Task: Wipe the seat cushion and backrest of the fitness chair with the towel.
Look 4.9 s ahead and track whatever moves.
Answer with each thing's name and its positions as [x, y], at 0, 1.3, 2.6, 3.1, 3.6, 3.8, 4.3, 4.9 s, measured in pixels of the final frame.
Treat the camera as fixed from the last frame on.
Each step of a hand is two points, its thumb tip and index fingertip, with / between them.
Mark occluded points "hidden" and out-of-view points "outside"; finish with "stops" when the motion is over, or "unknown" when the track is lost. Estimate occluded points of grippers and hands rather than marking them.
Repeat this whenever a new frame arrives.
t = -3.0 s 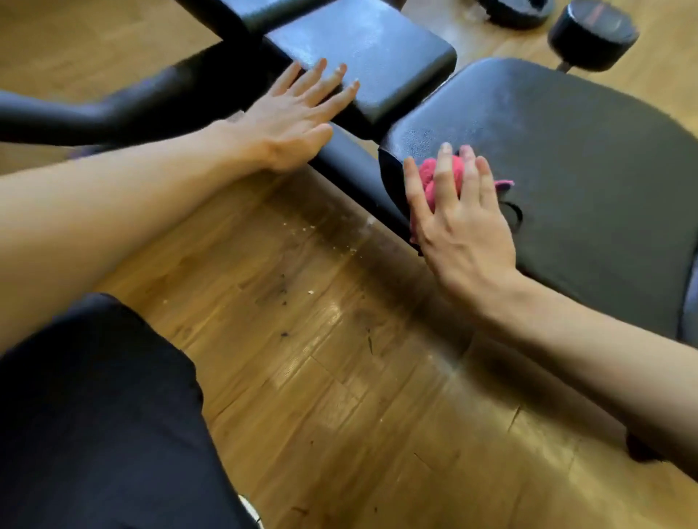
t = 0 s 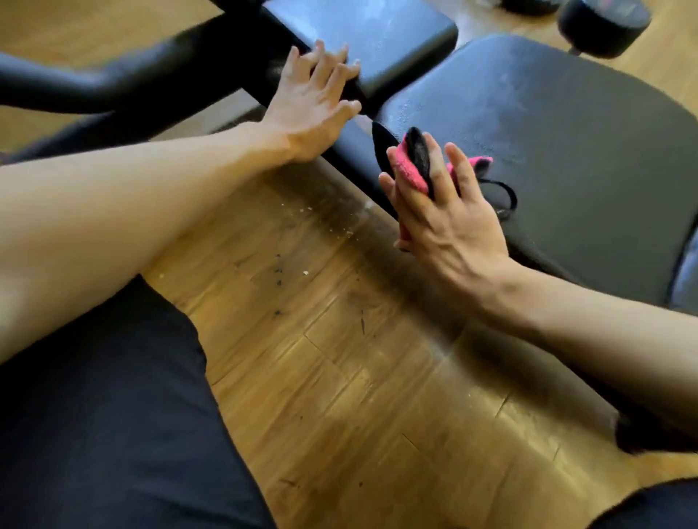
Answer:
pink towel with black trim: [420, 169] [355, 44] [358, 46] outside [360, 52] [360, 47] [345, 42] outside
left hand: [350, 100]/[351, 58] [257, 37]/outside [248, 29]/outside outside outside outside [240, 10]/outside [245, 10]/outside
right hand: [405, 227]/[394, 157] [301, 112]/[329, 15] [355, 68]/[357, 28] [251, 3]/outside [355, 74]/[357, 36] [348, 65]/[356, 31] [344, 70]/[335, 24] [277, 40]/outside

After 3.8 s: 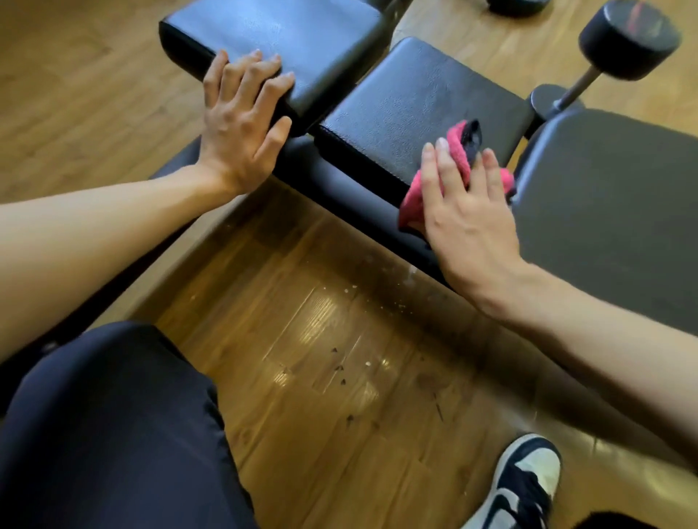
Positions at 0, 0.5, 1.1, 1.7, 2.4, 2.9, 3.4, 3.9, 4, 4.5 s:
pink towel with black trim: [455, 169] [439, 168] [356, 105] [357, 104] [247, 30] [250, 30] [238, 17] [233, 18] [211, 3] [246, 49]
left hand: [288, 113]/[282, 77] [292, 129]/[282, 72] [299, 128]/[282, 75] [279, 123]/[285, 59] [197, 77]/[189, 25] [187, 76]/[190, 22] [176, 74]/[183, 15] [160, 71]/outside [153, 70]/outside [187, 92]/[173, 25]
right hand: [447, 196]/[441, 144] [442, 200]/[421, 145] [336, 154]/[335, 80] [340, 158]/[340, 91] [224, 76]/[211, 4] [259, 101]/[207, 32] [219, 69]/outside [225, 86]/[188, 9] [208, 69]/outside [258, 102]/[238, 46]

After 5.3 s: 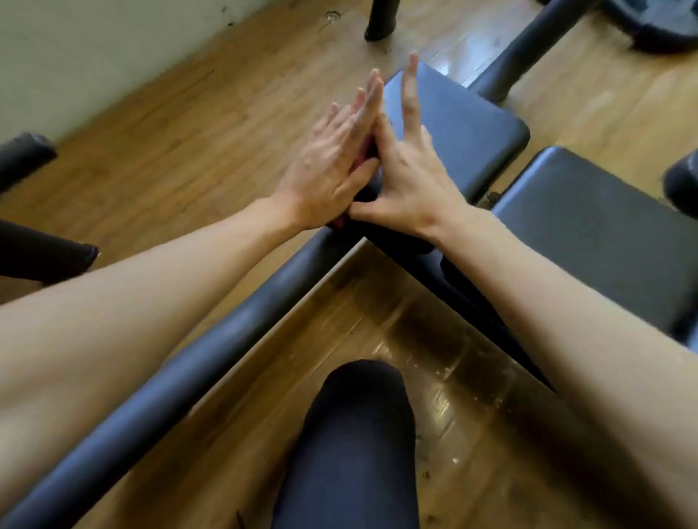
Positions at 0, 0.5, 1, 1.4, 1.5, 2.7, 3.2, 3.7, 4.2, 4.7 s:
pink towel with black trim: [360, 161] [308, 177] [318, 187] [327, 196] [343, 120] [375, 114] [316, 160] [329, 162] [325, 185] [349, 139]
left hand: [385, 159]/[375, 95] [361, 118]/[365, 91] [320, 107]/[341, 116] [363, 98]/[350, 114] [353, 113]/[344, 133] [422, 27]/[439, 65] [376, 78]/[384, 73] [379, 79]/[382, 100] [317, 120]/[342, 130] [432, 163]/[445, 156]
right hand: [337, 207]/[374, 90] [330, 165]/[369, 121] [328, 172]/[371, 136] [328, 173]/[371, 136] [329, 170]/[372, 136] [327, 189]/[375, 134] [333, 188]/[375, 129] [349, 177]/[385, 140] [354, 164]/[387, 136] [440, 97]/[436, 88]

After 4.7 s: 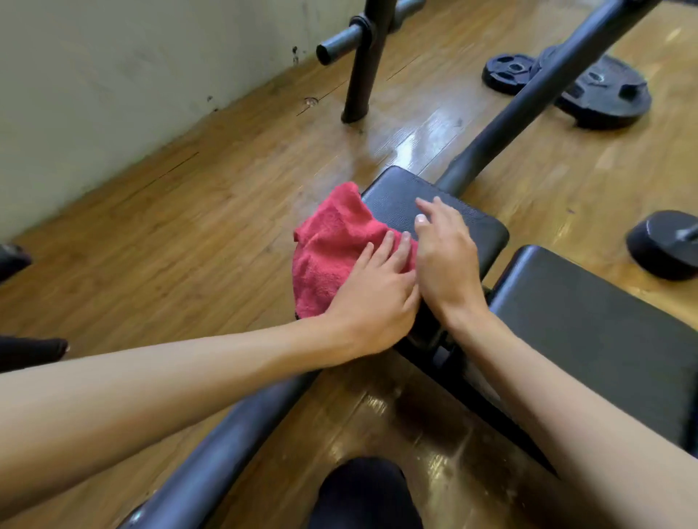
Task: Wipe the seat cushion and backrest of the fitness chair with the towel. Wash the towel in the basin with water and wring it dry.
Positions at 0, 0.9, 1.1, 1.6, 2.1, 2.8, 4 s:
pink towel with black trim: [338, 251] [371, 257] [364, 273] outside hidden hidden hidden
left hand: [423, 280]/[433, 260] [340, 243]/[341, 170] [352, 233]/[356, 161] outside unknown
right hand: [425, 218]/[418, 200] [309, 279]/[347, 221] [344, 290]/[357, 259] outside unknown

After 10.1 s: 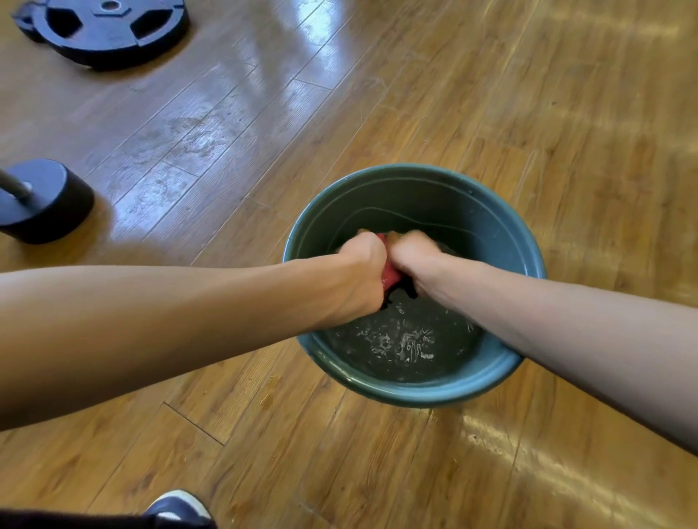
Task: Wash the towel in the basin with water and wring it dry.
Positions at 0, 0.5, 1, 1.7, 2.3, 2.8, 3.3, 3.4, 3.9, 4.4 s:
pink towel with black trim: hidden hidden [390, 291] [397, 286] [350, 334] [403, 250] [392, 282] [399, 280] [410, 234] [408, 289]

